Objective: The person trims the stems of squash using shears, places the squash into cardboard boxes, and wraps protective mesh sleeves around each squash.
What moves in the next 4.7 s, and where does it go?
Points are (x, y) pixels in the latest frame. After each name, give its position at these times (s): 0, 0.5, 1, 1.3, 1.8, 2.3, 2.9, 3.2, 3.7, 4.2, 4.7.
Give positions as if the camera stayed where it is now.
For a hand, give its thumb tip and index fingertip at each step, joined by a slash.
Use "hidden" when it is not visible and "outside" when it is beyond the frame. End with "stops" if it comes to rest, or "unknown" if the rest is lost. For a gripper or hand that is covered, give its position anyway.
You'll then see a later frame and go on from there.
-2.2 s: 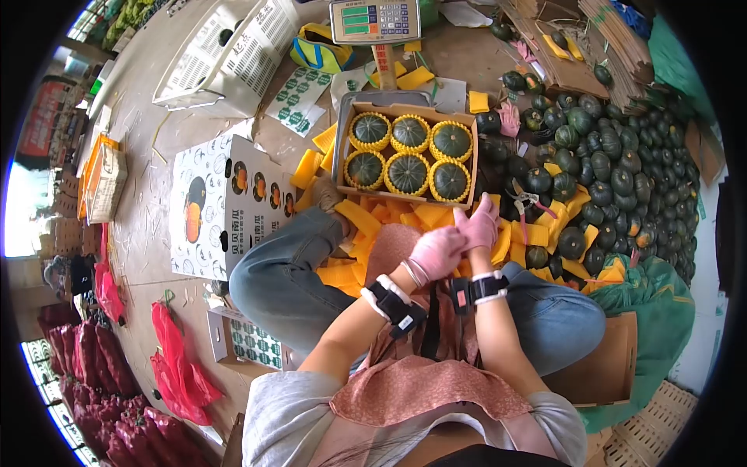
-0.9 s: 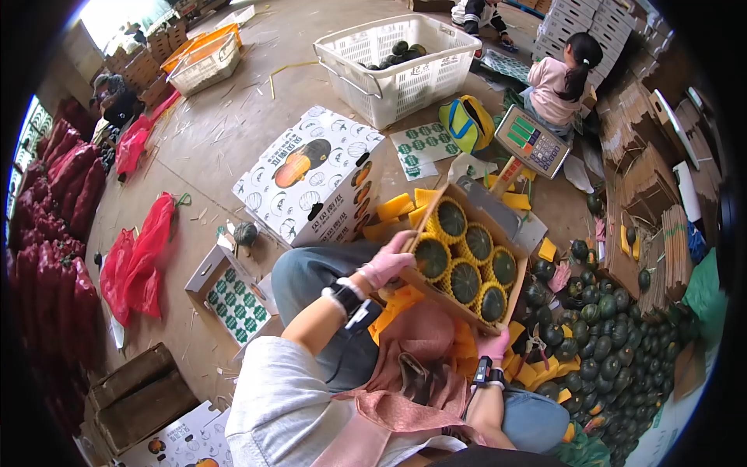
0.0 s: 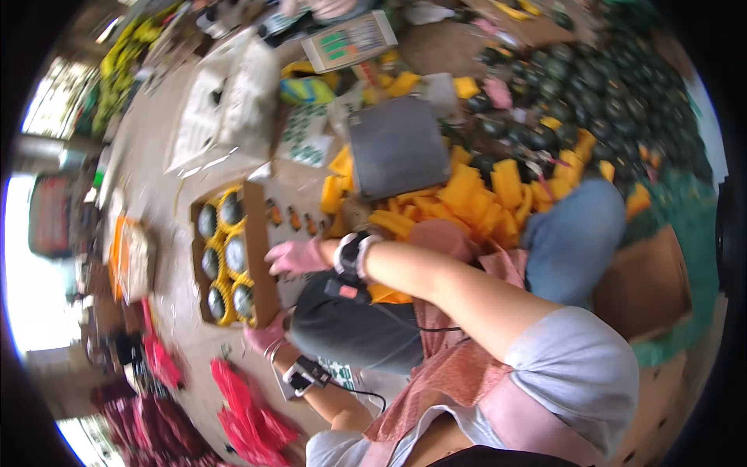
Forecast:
open brown cardboard box: (642, 286) (642, 286) (647, 289) (648, 134) (393, 142) (392, 149) stops
pink-handled pruning shears: (539, 162) (539, 162) (539, 162) (539, 162) (537, 161) (536, 160) (563, 184) (620, 164) (646, 215) (594, 150) (557, 146)
left hand: (279, 310)/(253, 308) (246, 259)/(192, 285) (502, 181)/(502, 134) (541, 178)/(517, 129) (404, 188)/(393, 181) (491, 173)/(489, 160) (503, 220)/(516, 206) (490, 249)/(499, 231) (501, 199)/(499, 194) (509, 237)/(505, 235) (489, 113)/(482, 91)
right hand: (286, 279)/(269, 273) (558, 174)/(560, 150) (641, 320)/(658, 335) (674, 195)/(694, 171) (537, 139)/(550, 119) (538, 177)/(551, 150) (577, 190)/(577, 176) (632, 177)/(631, 168) (655, 228)/(658, 213) (596, 172)/(594, 165) (553, 157)/(547, 145)

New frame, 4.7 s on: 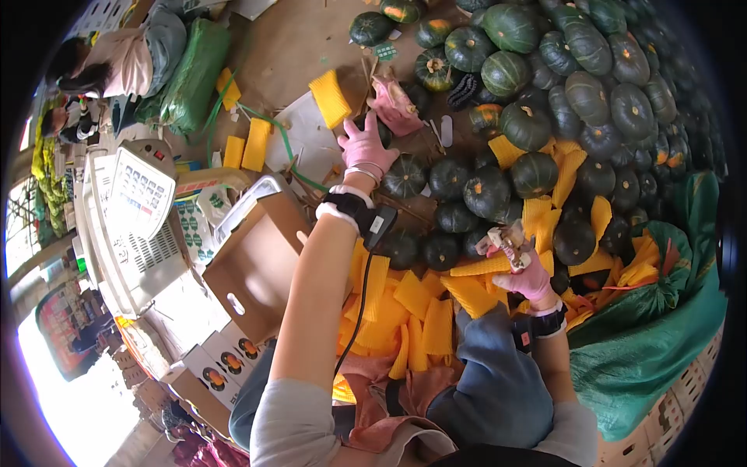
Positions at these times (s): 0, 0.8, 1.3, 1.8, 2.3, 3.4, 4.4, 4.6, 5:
pink-handled pruning shears: (510, 242) (496, 213) (471, 237) (469, 241) (496, 240) (523, 216) (545, 213) (558, 233) (572, 246)
dark green squash: (373, 131) (373, 232) (409, 234) (415, 256) (274, 265) (293, 280) stops
dark green squash: hidden hidden hidden hidden hidden hidden (477, 208) (432, 229) (252, 244)
left hand: (391, 153)/(369, 114) (345, 208)/(393, 190) (365, 214)/(405, 192) (380, 243)/(417, 214) (246, 280)/(259, 241) (462, 229)/(454, 198) (476, 227)/(487, 195) (436, 251)/(419, 206) (257, 245)/(235, 239)
right hand: (495, 282)/(490, 241) (479, 243)/(494, 218) (502, 259)/(518, 229) (502, 259)/(513, 232) (518, 264)/(530, 242) (510, 246)/(523, 231) (528, 246)/(525, 218) (538, 269)/(533, 234) (548, 280)/(543, 239)

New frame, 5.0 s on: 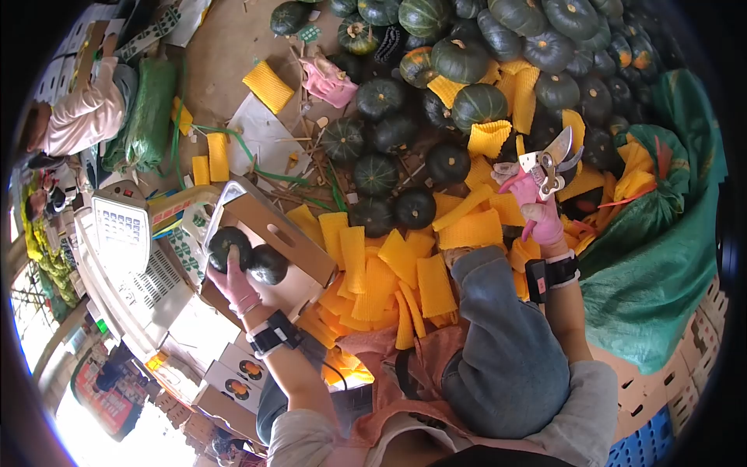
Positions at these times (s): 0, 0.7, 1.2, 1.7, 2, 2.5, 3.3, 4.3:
pink-handled pruning shears: (549, 167) (564, 156) (569, 162) (552, 178) (568, 176) (572, 191) (550, 133) (541, 191)
dark green squash: (229, 248) (251, 239) stops
dark green squash: (379, 99) (383, 89) (356, 116) (256, 286) (233, 272) (239, 268) (243, 251) (241, 258)
dark green squash: hidden hidden hidden hidden hidden hidden (548, 166) (290, 285)
left hand: (233, 248)/(215, 248) (411, 108)/(380, 72) (308, 119)/(348, 88) (251, 289)/(244, 264) (228, 271)/(223, 268) (319, 288)/(273, 274) (261, 256)/(223, 239) (254, 304)/(283, 256)
right hand: (529, 208)/(512, 167) (540, 201)/(524, 160) (543, 210)/(529, 166) (538, 221)/(516, 180) (547, 224)/(536, 184) (550, 229)/(544, 200) (555, 170)/(567, 146) (531, 224)/(529, 182)

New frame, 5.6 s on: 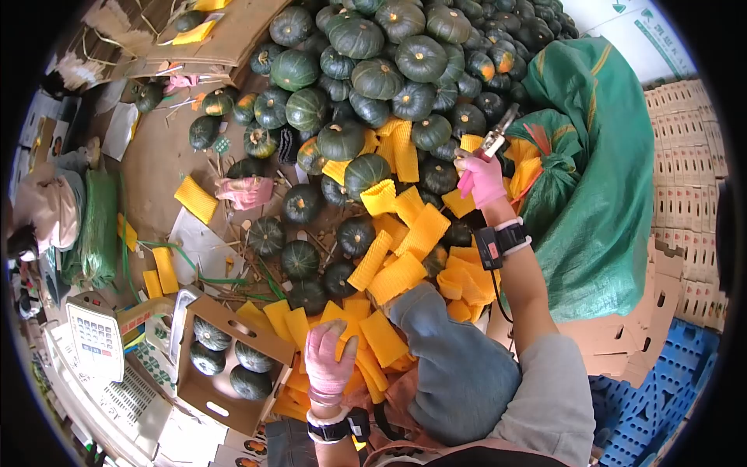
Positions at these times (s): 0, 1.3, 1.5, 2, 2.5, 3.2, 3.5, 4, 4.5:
pink-handled pruning shears: (496, 137) (371, 203) (315, 161) (324, 133) (266, 334) outside (361, 444) (456, 219) (490, 56)
dark green squash: hidden (370, 322) (331, 387) (204, 394) (201, 383) stops
dark green squash: hidden hidden hidden hidden (254, 334) outside outside (380, 346) (327, 239)
left hand: (349, 340)/(340, 326) (326, 296)/(374, 275) (282, 383)/(332, 348) (199, 403)/(199, 391) (262, 420)/(207, 371) outside outside/(292, 463) (364, 354)/(358, 313) (346, 250)/(324, 220)
right hand: (460, 159)/(467, 153) (368, 246)/(357, 214) (326, 167)/(318, 142) (342, 151)/(333, 120) (291, 348)/(244, 317) outside (412, 445)/(404, 433) (493, 224)/(495, 198) (453, 64)/(465, 68)

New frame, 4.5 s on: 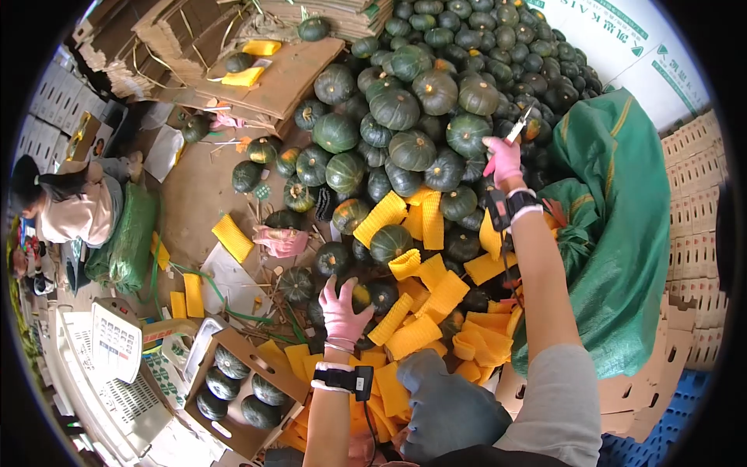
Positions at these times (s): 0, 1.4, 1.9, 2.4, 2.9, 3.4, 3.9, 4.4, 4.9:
pink-handled pruning shears: (517, 128) (412, 427) (393, 457) (372, 432) (354, 323) (392, 282) (409, 282) (425, 282) (425, 282)
dark green squash: hidden outside outside (231, 431) (241, 425) stops
yellow foam mesh sleeve: hidden hidden hidden hidden hidden hidden hidden (354, 401) outside
left hand: (370, 308)/(353, 279) outside/(336, 464) outside (236, 434)/(220, 436) (273, 451)/(261, 445) (322, 453)/(306, 446) (339, 457)/(335, 452) (333, 458)/(330, 452) outside
right hand: (483, 137)/(493, 140) (464, 453)/(438, 438) outside (381, 456)/(374, 452) (331, 335)/(348, 342) (399, 312)/(401, 273) (371, 334)/(369, 313) (372, 418)/(359, 410) (357, 442)/(350, 441)

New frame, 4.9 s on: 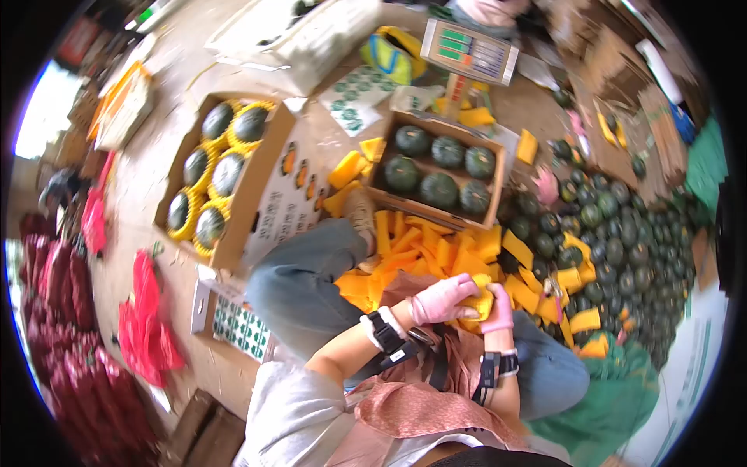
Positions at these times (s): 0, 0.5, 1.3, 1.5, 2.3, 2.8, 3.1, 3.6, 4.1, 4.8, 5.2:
dark green squash: (439, 190) (439, 190) (439, 190) (439, 190) (439, 189) (480, 196) (478, 194) (484, 189) (447, 182) (443, 186) (443, 186)
yellow foam mesh sleeve: (476, 300) (463, 274) (468, 298) (458, 305) (446, 185) (484, 189) (481, 191) (486, 189) (447, 182) (442, 187) (442, 187)
yellow foam mesh sleeve: hidden hidden hidden hidden hidden hidden hidden hidden hidden (492, 218) (491, 243)
left hand: (475, 314)/(477, 294) (457, 283)/(457, 274) (467, 296)/(468, 294) (448, 287)/(450, 298) (447, 170)/(445, 170) (470, 172)/(468, 172) (464, 169)/(461, 169) (480, 184)/(479, 170) (449, 175)/(445, 165) (497, 226)/(485, 221) (482, 253)/(481, 250)
right hand: (490, 283)/(483, 278) (475, 288)/(482, 270) (469, 293)/(469, 288) (478, 306)/(468, 298) (464, 184)/(462, 184) (501, 184)/(503, 183) (506, 179)/(512, 181) (501, 197)/(503, 183) (465, 197)/(461, 193) (489, 237)/(501, 218) (489, 258)/(501, 234)

